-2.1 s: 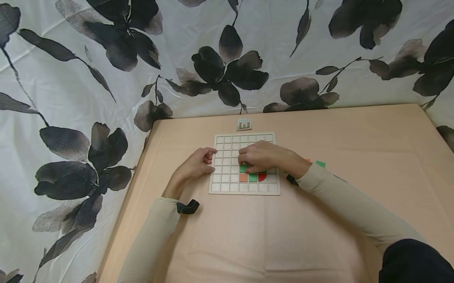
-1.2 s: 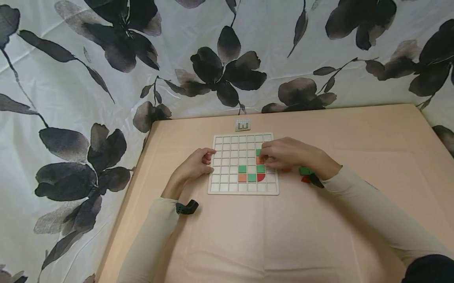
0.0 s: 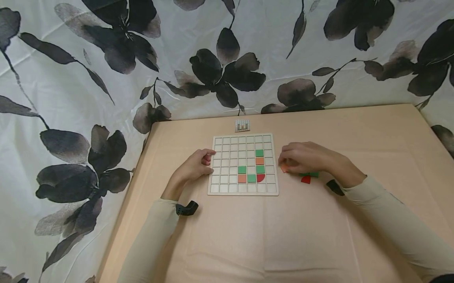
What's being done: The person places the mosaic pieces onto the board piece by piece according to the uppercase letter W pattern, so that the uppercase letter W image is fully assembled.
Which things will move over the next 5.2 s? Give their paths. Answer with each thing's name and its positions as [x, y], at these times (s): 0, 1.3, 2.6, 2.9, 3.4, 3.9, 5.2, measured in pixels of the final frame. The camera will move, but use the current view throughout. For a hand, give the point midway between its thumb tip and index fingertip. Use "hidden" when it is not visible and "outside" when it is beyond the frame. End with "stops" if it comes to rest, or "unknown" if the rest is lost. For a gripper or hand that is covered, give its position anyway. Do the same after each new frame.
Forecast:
orange square mosaic tile: [284, 167] [290, 167] [288, 161] [287, 160] [280, 159] [271, 160] [254, 160]
right hand: [283, 169] [291, 169] [289, 164] [287, 162] [280, 160] [270, 162] [253, 160]

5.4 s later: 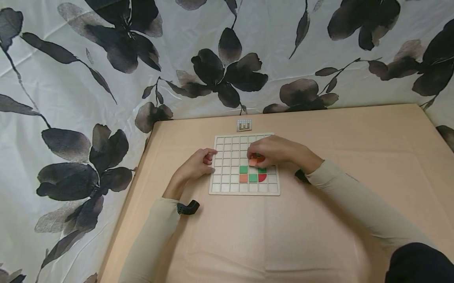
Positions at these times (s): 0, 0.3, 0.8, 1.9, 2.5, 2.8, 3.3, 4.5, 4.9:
orange square mosaic tile: [253, 162] [250, 162] [246, 163] stops
right hand: [252, 163] [249, 164] [246, 163] [242, 162] [250, 161] [259, 162] [276, 165] [306, 170] [309, 168]

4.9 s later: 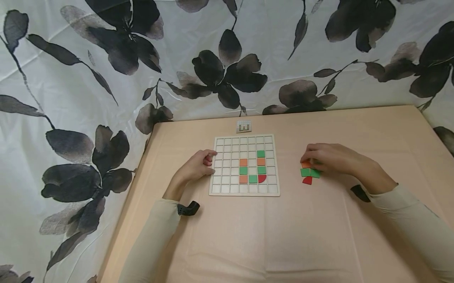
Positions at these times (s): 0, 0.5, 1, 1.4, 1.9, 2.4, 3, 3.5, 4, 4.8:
orange square mosaic tile: [306, 165] [306, 165] [306, 164] [305, 163] [305, 163] [305, 163] [303, 160] [297, 158] [287, 156] [272, 155]
right hand: [309, 166] [307, 167] [307, 166] [307, 166] [307, 165] [307, 165] [305, 164] [299, 161] [288, 158] [272, 156]

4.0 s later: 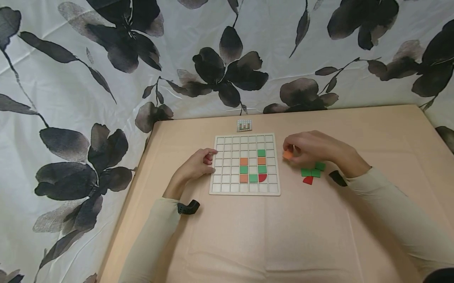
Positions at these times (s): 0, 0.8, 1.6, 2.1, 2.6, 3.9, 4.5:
orange square mosaic tile: [288, 155] [272, 154] [257, 156] [248, 158] [238, 160] [228, 161] [227, 162]
right hand: [289, 157] [273, 155] [256, 157] [247, 159] [237, 162] [228, 161] [227, 162]

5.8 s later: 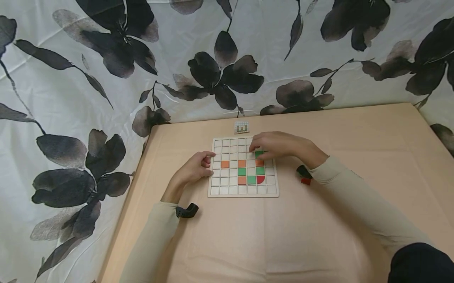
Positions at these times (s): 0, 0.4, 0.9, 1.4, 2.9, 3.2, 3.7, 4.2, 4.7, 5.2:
right hand: [253, 157] [269, 156] [287, 165] [300, 173] [305, 173] [306, 173] [305, 173] [303, 173] [303, 170] [303, 169]

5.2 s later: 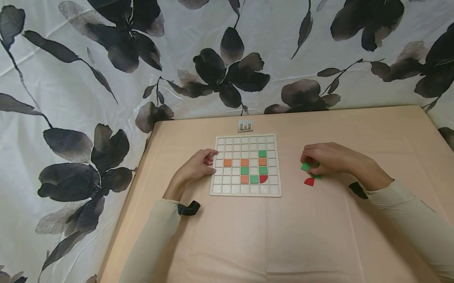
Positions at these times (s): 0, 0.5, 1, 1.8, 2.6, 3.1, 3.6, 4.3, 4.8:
green square mosaic tile: [306, 167] [303, 166] [296, 163] [278, 161] [268, 163] [259, 165] [251, 168] [242, 173] [239, 176]
right hand: [307, 170] [304, 169] [297, 165] [278, 162] [267, 164] [259, 166] [250, 170] [242, 174] [238, 178]

